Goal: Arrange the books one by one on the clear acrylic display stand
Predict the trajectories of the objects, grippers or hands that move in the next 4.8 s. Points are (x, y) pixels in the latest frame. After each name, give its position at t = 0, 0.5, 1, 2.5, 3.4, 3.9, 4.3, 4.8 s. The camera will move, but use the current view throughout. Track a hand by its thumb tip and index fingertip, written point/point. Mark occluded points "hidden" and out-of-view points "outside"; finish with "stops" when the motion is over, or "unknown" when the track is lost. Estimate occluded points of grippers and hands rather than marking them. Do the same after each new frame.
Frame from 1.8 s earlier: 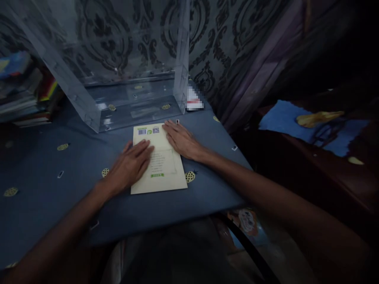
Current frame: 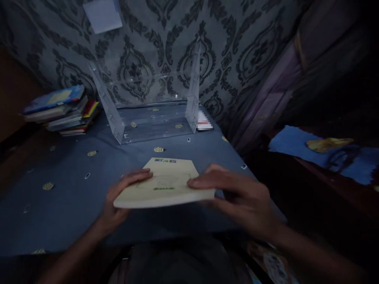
cream and green illustrated book: (164, 181) (169, 136) (158, 140) (164, 168) (165, 170) (165, 171) (162, 169) (164, 164)
left hand: (141, 196)/(150, 175) (147, 136)/(155, 135) (135, 122)/(150, 127) (147, 151)/(147, 146) (147, 154)/(143, 139) (147, 153)/(147, 144) (165, 152)/(172, 146) (178, 185)/(194, 187)
right hand: (198, 194)/(188, 184) (183, 147)/(180, 140) (167, 148)/(163, 146) (174, 141)/(173, 136) (156, 151)/(149, 150) (177, 140)/(169, 139) stops

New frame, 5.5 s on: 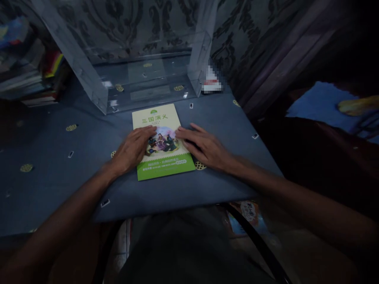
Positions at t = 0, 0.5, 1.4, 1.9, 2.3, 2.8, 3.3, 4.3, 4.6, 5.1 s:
cream and green illustrated book: (160, 140) (160, 139) (161, 142) (162, 144) (161, 145) (162, 145) (163, 145) (147, 146) stops
left hand: (148, 141)/(158, 133) (147, 141)/(159, 133) (148, 142)/(160, 133) (153, 133)/(158, 126) (169, 119)/(175, 112) (173, 131)/(183, 125) (155, 115)/(161, 113) (171, 133)/(166, 124) (169, 130)/(168, 126) (167, 129)/(170, 111)
right hand: (184, 144)/(171, 138) (148, 205)/(133, 193) (181, 146)/(167, 139) (173, 115)/(163, 108) (178, 111)/(166, 103) (181, 110)/(169, 102) (183, 112)/(174, 106) (186, 106)/(180, 96) (188, 104)/(182, 94) (188, 104)/(180, 93)

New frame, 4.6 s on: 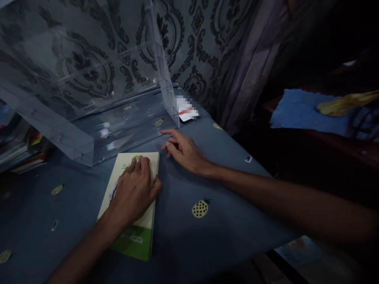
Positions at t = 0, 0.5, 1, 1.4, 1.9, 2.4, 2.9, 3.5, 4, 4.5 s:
cream and green illustrated book: (132, 201) (131, 202) (131, 202) (131, 203) (130, 201) (131, 200) (127, 205) (115, 204) stops
left hand: (154, 174)/(152, 170) (152, 173)/(151, 154) (152, 175)/(148, 149) (151, 175)/(148, 148) (156, 176)/(151, 150) (139, 169)/(137, 157) (156, 183)/(148, 169) (153, 193)/(149, 180) (150, 190)/(150, 183) (153, 195)/(152, 181)
right hand: (167, 143)/(159, 135) (166, 144)/(156, 135) (164, 146)/(152, 137) (163, 146)/(152, 137) (162, 151)/(152, 146) (162, 151)/(152, 147) (160, 156)/(147, 151) (154, 165)/(143, 165) (154, 171)/(141, 168) (154, 182)/(146, 185)

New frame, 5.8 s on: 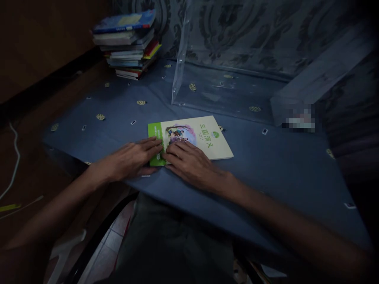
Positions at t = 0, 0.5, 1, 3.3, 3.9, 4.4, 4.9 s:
cream and green illustrated book: (188, 140) (187, 141) (187, 141) (192, 140) (195, 155) (198, 156) (200, 156)
left hand: (155, 168)/(165, 152) (153, 163)/(158, 160) (149, 164)/(159, 155) (182, 137)/(195, 132) (192, 127)/(190, 126) (204, 137)/(212, 127) (202, 137)/(211, 128)
right hand: (165, 163)/(163, 159) (165, 161)/(162, 159) (166, 161)/(162, 161) (226, 156)/(215, 154) (248, 142)/(233, 141) (237, 145)/(234, 139) (207, 172)/(206, 158)

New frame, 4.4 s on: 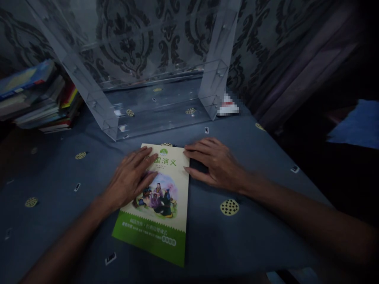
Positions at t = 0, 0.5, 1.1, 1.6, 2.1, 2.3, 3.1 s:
cream and green illustrated book: (156, 198) (157, 198) (158, 196) (156, 195) (156, 199) (154, 202) (154, 188)
left hand: (154, 172)/(158, 156) (153, 172)/(158, 156) (142, 167)/(147, 154) (141, 166)/(146, 154) (135, 160)/(134, 146) (140, 168)/(142, 156) (136, 164)/(130, 139)
right hand: (185, 165)/(182, 157) (169, 219)/(163, 198) (177, 184)/(168, 179) (174, 188)/(172, 170) (174, 198)/(168, 176) (175, 199)/(167, 176) (177, 185)/(167, 173)

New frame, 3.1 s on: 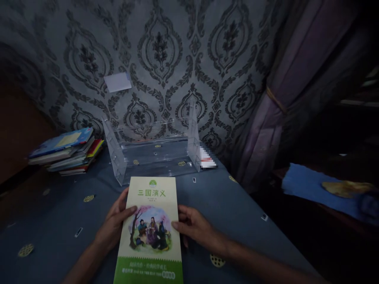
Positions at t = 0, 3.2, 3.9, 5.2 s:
cream and green illustrated book: (151, 229) (177, 67) (173, 87) (171, 89)
left hand: (140, 204)/(135, 184) (168, 76)/(155, 53) (166, 98)/(162, 84) (158, 104)/(158, 88)
right hand: (169, 223)/(162, 216) (192, 79)/(188, 70) (189, 97)/(184, 93) (187, 101)/(182, 96)

